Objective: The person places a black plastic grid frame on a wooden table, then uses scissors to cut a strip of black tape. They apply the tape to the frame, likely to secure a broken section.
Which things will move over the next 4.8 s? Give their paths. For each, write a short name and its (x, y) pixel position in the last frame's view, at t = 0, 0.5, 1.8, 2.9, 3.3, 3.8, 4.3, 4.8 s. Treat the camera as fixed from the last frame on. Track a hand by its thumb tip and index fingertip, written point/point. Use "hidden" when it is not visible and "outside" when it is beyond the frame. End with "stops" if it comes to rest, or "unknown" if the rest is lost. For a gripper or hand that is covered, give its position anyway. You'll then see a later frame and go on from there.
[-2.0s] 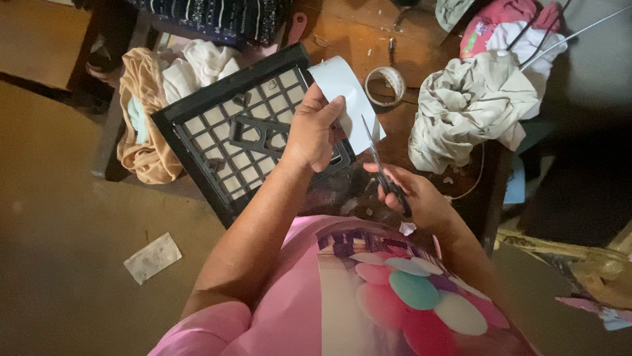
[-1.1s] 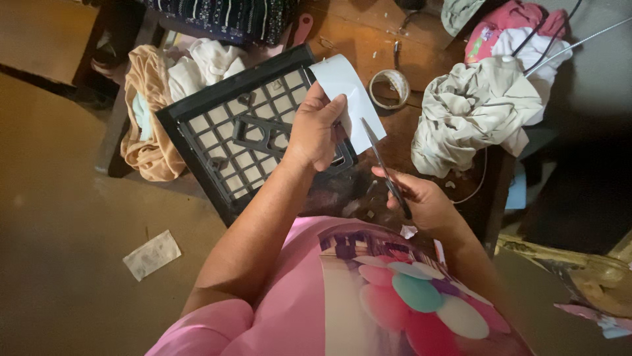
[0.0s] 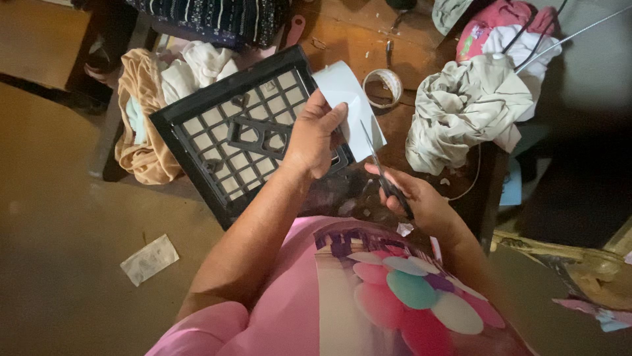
black-handled scissors: (382, 173) (383, 169) (388, 174) (394, 168) (396, 166) (394, 164) (397, 161) (402, 159)
black tape strip with white backing: (353, 107) (359, 109) (343, 91) (372, 107) (373, 111) (374, 112) (378, 117) (385, 128)
left hand: (342, 105)/(347, 90) (356, 112)/(356, 89) (336, 97)/(336, 79) (370, 119)/(359, 81) (373, 119)/(365, 81) (369, 126)/(360, 89) (379, 127)/(372, 86) (388, 138)/(376, 92)
right hand: (387, 202)/(371, 168) (386, 196)/(373, 168) (389, 204)/(376, 172) (398, 189)/(383, 177) (397, 190)/(384, 173) (397, 189)/(386, 166) (396, 187)/(387, 164) (407, 187)/(392, 168)

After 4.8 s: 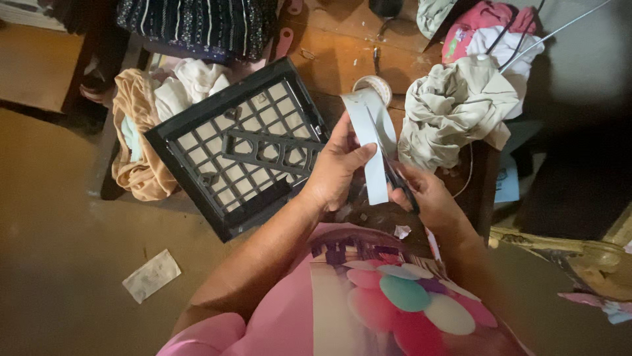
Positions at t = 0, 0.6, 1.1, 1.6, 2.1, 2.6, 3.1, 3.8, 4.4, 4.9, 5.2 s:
black-handled scissors: (389, 167) (390, 169) (388, 167) (387, 168) (391, 166) (393, 174) (396, 176) (409, 167) (420, 176) (403, 204) (408, 199)
black tape strip with white backing: (370, 138) (371, 138) (371, 146) (371, 147) (373, 153) (373, 158) (369, 150) (388, 135) (365, 140) (329, 158) (316, 127)
left hand: (374, 148)/(360, 104) (375, 149)/(368, 110) (375, 160)/(366, 106) (378, 162)/(371, 113) (378, 172)/(376, 118) (376, 173)/(375, 124) (367, 167)/(363, 117) (384, 170)/(389, 134) (349, 154)/(363, 106) (332, 142)/(325, 99) (318, 118)/(289, 62)
right hand: (395, 194)/(381, 176) (392, 192)/(376, 162) (394, 193)/(384, 166) (390, 193)/(382, 177) (393, 194)/(391, 170) (386, 198)/(385, 165) (397, 183)/(399, 178) (408, 173)/(402, 173) (422, 203)/(386, 181) (411, 245)/(382, 217) (415, 221)/(421, 197)

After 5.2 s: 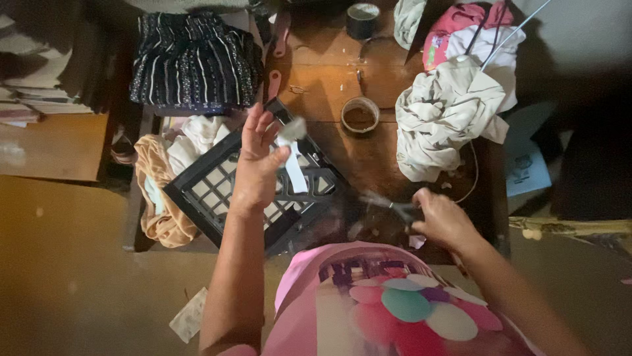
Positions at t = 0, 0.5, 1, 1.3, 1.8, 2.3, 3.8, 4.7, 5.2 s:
black-handled scissors: (397, 208) (390, 198) (379, 211) (379, 211) hidden hidden (388, 198) (386, 222) (374, 223)
black tape strip with white backing: (291, 158) (305, 182) (340, 195) (372, 179) (368, 174) (364, 180) (354, 170) (330, 171) (325, 164)
left hand: (290, 151)/(256, 106) (301, 187)/(280, 116) (324, 207)/(318, 135) (199, 176)/(221, 143) (353, 178)/(363, 171) (355, 171)/(350, 163) (349, 177)/(351, 166) (326, 177)/(328, 165) (324, 172)/(324, 161)
right hand: (414, 227)/(415, 202) (403, 205)/(400, 196) (359, 188)/(358, 185) (400, 177)/(399, 178) (379, 164)/(372, 152) (387, 178)/(391, 162) (405, 211)/(403, 197) (401, 224)/(390, 212) (403, 246)/(394, 228)

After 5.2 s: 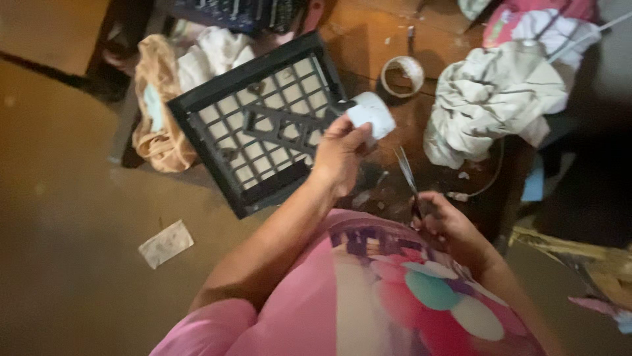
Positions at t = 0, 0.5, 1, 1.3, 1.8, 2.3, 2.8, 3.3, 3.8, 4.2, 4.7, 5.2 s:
black-handled scissors: (414, 190) (404, 172) (409, 174) (410, 174) (410, 175) (415, 172) (416, 174) (420, 179) (423, 181) (424, 178) (419, 166) (403, 182)
black tape strip with white backing: (370, 116) (377, 119) (379, 122) (381, 126) (383, 127) (392, 134) (391, 132) (398, 137) (403, 142) (403, 143) (393, 151) (369, 141)
black tape strip with white backing: hidden hidden hidden hidden hidden hidden hidden hidden hidden hidden (420, 133) (402, 166)
left hand: (367, 124)/(369, 112) (375, 128)/(375, 113) (380, 130)/(384, 113) (384, 130)/(389, 114) (385, 132)/(385, 119) (397, 141)/(398, 124) (398, 142)/(400, 123) (403, 149)/(405, 139) (409, 154)/(416, 136) (410, 154)/(417, 143) (406, 162)/(411, 149) (376, 151)/(367, 116)
right hand: (424, 221)/(416, 202) (406, 195)/(396, 178) (415, 189)/(405, 180) (407, 200)/(406, 182) (432, 173)/(413, 180) (422, 192)/(412, 180) (429, 178)/(413, 182) (432, 188)/(417, 189) (423, 203)/(421, 187) (431, 205)/(419, 187) (420, 186)/(420, 177) (409, 211)/(425, 181)

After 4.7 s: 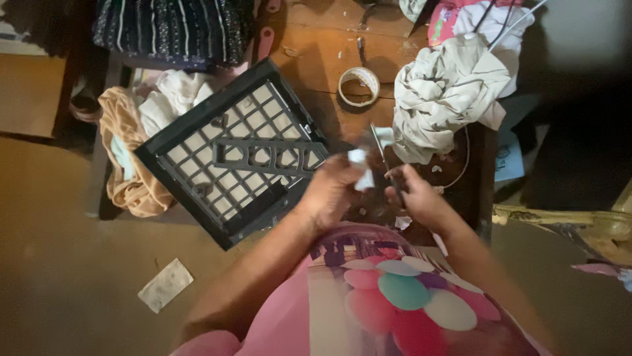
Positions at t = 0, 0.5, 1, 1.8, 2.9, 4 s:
black-handled scissors: (388, 168) (378, 186) hidden hidden hidden (377, 183)
black tape strip with white backing: (355, 160) (331, 154) (334, 153) (325, 194) (289, 192) (310, 151)
black tape strip with white backing: (385, 136) (376, 170) stops
black plastic grid frame: (236, 154) (236, 154) (236, 154) (236, 154) (236, 154) (217, 158)
left hand: (368, 169)/(372, 155) (338, 163)/(326, 130) (345, 162)/(324, 131) (331, 211)/(330, 170) (251, 189)/(253, 168) (193, 235)/(195, 218)
right hand: (391, 188)/(390, 179) (386, 213)/(396, 182) (359, 173)/(356, 166) (354, 213)/(357, 207) (342, 203)/(343, 199) (309, 150)/(312, 139)

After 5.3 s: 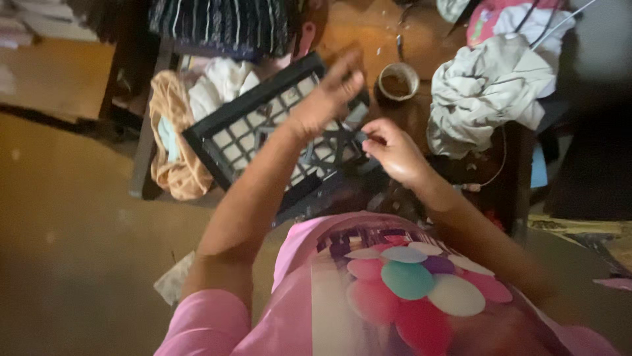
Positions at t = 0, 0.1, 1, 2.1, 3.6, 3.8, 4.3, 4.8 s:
black tape strip with white backing: (361, 135) (363, 126) (381, 99) (448, 127) (313, 79) (315, 79) (318, 95) (320, 100)
black plastic grid frame: (281, 140) (281, 140) (281, 140) (283, 140) (273, 148) (274, 149) (274, 153) (273, 155)
left hand: (362, 76)/(356, 50) (373, 81)/(372, 63) (370, 73)/(377, 52) (354, 133)/(350, 125) (301, 72)/(305, 66) (299, 71)/(305, 69) (296, 72)/(304, 72) (298, 75)/(304, 76)
right hand: (364, 144)/(363, 133) (367, 141)/(365, 132) (383, 96)/(393, 72) (453, 116)/(449, 115) (310, 76)/(316, 83) (310, 79)/(316, 82) (315, 91)/(324, 86) (319, 110)/(329, 91)

